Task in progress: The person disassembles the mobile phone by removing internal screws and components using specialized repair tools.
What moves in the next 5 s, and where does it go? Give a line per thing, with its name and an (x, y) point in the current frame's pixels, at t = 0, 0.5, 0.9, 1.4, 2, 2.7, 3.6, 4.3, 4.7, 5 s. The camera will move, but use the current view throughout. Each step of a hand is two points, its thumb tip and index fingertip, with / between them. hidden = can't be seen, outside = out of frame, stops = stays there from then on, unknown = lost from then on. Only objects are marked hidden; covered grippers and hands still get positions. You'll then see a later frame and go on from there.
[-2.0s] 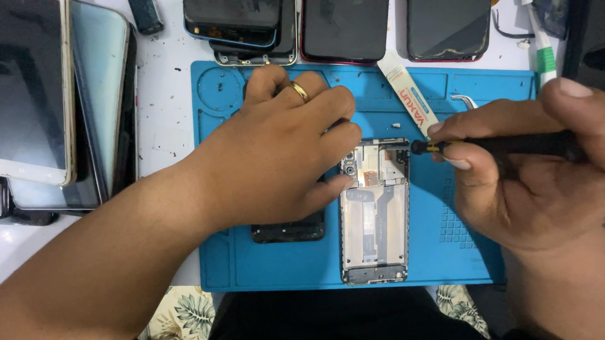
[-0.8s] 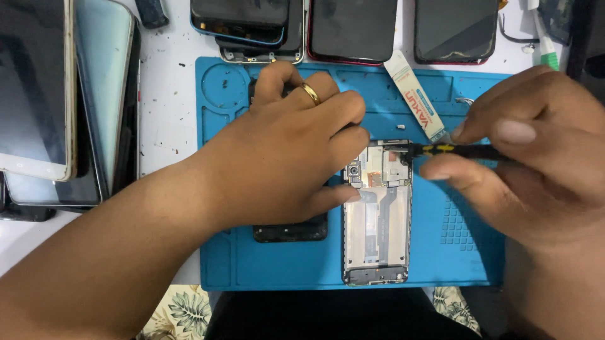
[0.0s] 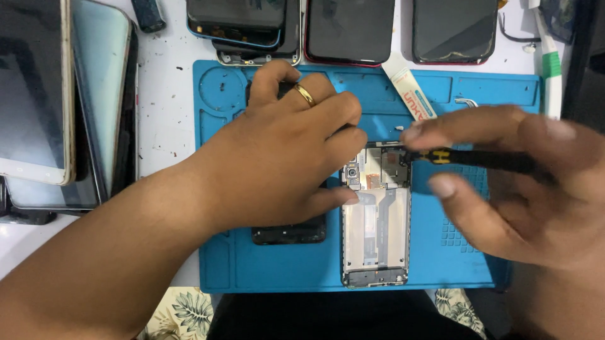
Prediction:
black and yellow precision screwdriver: (477, 159) (468, 171) (477, 167) (483, 150) (492, 144) (408, 161) (417, 155) (445, 176) (456, 170) (454, 164)
left hand: (346, 200)/(341, 144) (348, 199)/(346, 144) (348, 198)/(342, 143) (349, 199)/(346, 144) (348, 199)/(345, 145) (351, 197)/(341, 145) (367, 183)/(366, 156) (385, 169)/(385, 176) (344, 116)/(334, 122) (309, 115)/(299, 123)
right hand: (440, 178)/(459, 126) (435, 182)/(505, 175) (448, 169)/(511, 130) (461, 183)/(566, 106) (468, 158)/(487, 125) (405, 155)/(392, 144) (407, 149)/(416, 141) (386, 165)/(425, 144) (401, 152)/(431, 134) (405, 147)/(429, 130)

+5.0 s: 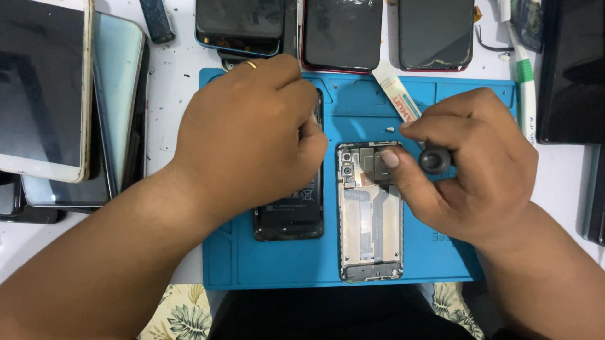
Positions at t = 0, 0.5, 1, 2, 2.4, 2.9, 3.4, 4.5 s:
black and yellow precision screwdriver: (436, 160) (499, 131) (501, 132) (456, 143) (437, 150) (397, 156) (373, 152) (424, 147)
left hand: (304, 118)/(295, 125) (297, 123)/(291, 127) (347, 178)/(324, 144) (350, 197)/(329, 147) (349, 198)/(329, 147) (347, 200)/(331, 147) (346, 201)/(330, 148) (344, 192)/(307, 139)
right hand: (391, 145)/(413, 129) (468, 124)/(454, 105) (544, 142)/(546, 77) (430, 150)/(542, 73) (412, 159)/(495, 92) (373, 170)/(409, 142) (365, 170)/(388, 148) (417, 160)/(443, 104)

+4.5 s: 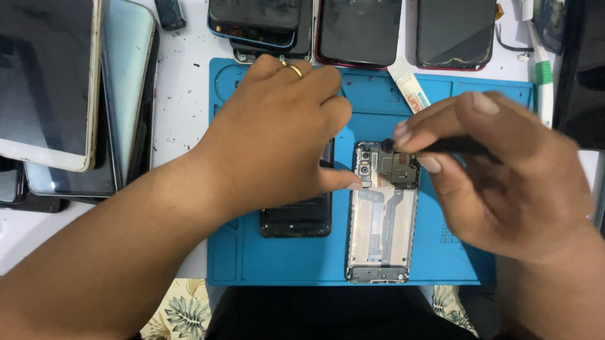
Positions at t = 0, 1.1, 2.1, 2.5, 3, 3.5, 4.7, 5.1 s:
black and yellow precision screwdriver: (444, 145) (436, 148) (442, 151) (456, 145) (491, 127) (447, 154) (429, 145) (436, 145)
left hand: (352, 189)/(317, 134) (353, 188)/(322, 129) (352, 189)/(323, 129) (350, 190)/(326, 134) (350, 147)/(337, 149) (338, 142)/(353, 147) (320, 126)/(311, 124) (349, 147)/(342, 133)
right hand: (433, 159)/(471, 100) (410, 180)/(477, 119) (434, 165)/(499, 113) (441, 163)/(520, 91) (480, 131)/(494, 97) (425, 165)/(423, 146) (422, 162)/(434, 153) (432, 160)/(427, 143)

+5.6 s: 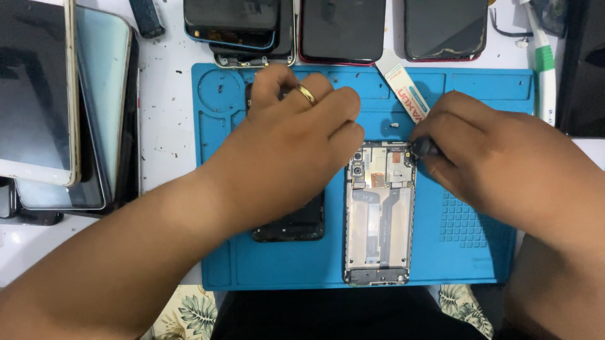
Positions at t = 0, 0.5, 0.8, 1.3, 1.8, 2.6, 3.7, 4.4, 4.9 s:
black and yellow precision screwdriver: (426, 147) (415, 150) (413, 149) (441, 136) (443, 136) (471, 108) (474, 113) (484, 102) (491, 107)
thin phone bracket strip: (386, 144) (387, 145) (384, 144) (384, 125) (383, 126) hidden hidden hidden hidden
left hand: (321, 127)/(328, 147) (335, 122)/(333, 149) (326, 121)/(331, 149) (335, 116)/(331, 121) (343, 115)/(333, 129) (254, 66)/(246, 78) (347, 211)/(338, 139) (343, 205)/(333, 147) (344, 203)/(331, 146)
right hand: (431, 154)/(424, 136) (423, 160)/(417, 135) (424, 158)/(418, 138) (425, 144)/(426, 121) (425, 143)/(424, 124) (444, 114)/(445, 72) (459, 119)/(464, 83) (468, 100)/(494, 43) (470, 96)/(493, 40)

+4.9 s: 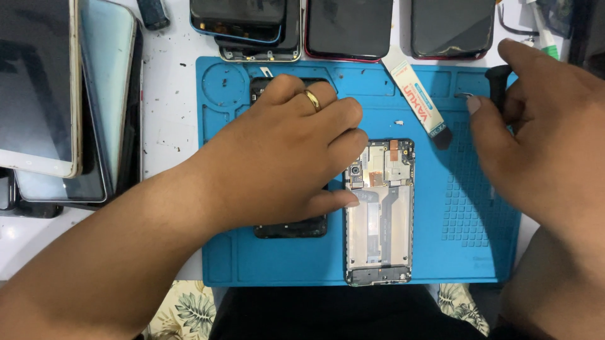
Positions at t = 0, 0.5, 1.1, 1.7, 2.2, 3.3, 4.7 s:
black and yellow precision screwdriver: (497, 109) (482, 141) (489, 150) (513, 132) (546, 107) stops
curved metal tweezers: (464, 95) (464, 95) (474, 102) (435, 138) (396, 174) (376, 169) (376, 170)
right hand: (477, 97)/(500, 42) (470, 119)/(492, 47) (481, 112)/(492, 94) (548, 71)/(553, 63) (413, 183)/(397, 158) (417, 180)/(391, 158) (418, 178)/(392, 163)

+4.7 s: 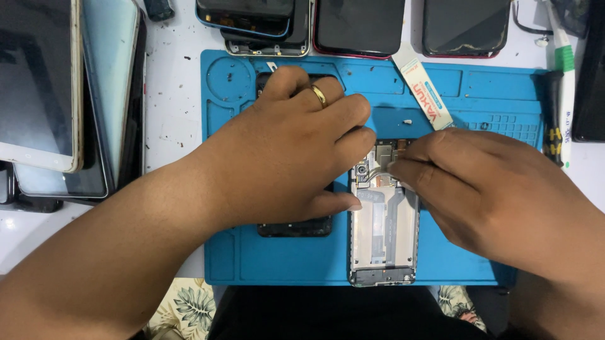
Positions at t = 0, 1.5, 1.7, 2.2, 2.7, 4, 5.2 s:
opened phone chassis with exposed board: (384, 212) (387, 211) (388, 211) (388, 212) (394, 212) (399, 214) (399, 213)
curved metal tweezers: (381, 171) (432, 171) (431, 176) (428, 176) (443, 168) (438, 159) (440, 162)
left hand: (350, 205)/(353, 139) (362, 204)/(351, 141) (361, 202)/(353, 140) (357, 201)/(358, 143) (358, 193)/(401, 150) (376, 192)/(405, 191) (379, 192)/(406, 188)
right hand: (423, 179)/(397, 164) (454, 184)/(442, 168) (453, 191)/(438, 173) (443, 189)/(441, 171) (458, 185)/(450, 163) (457, 168)/(455, 161) (454, 173)/(457, 163)

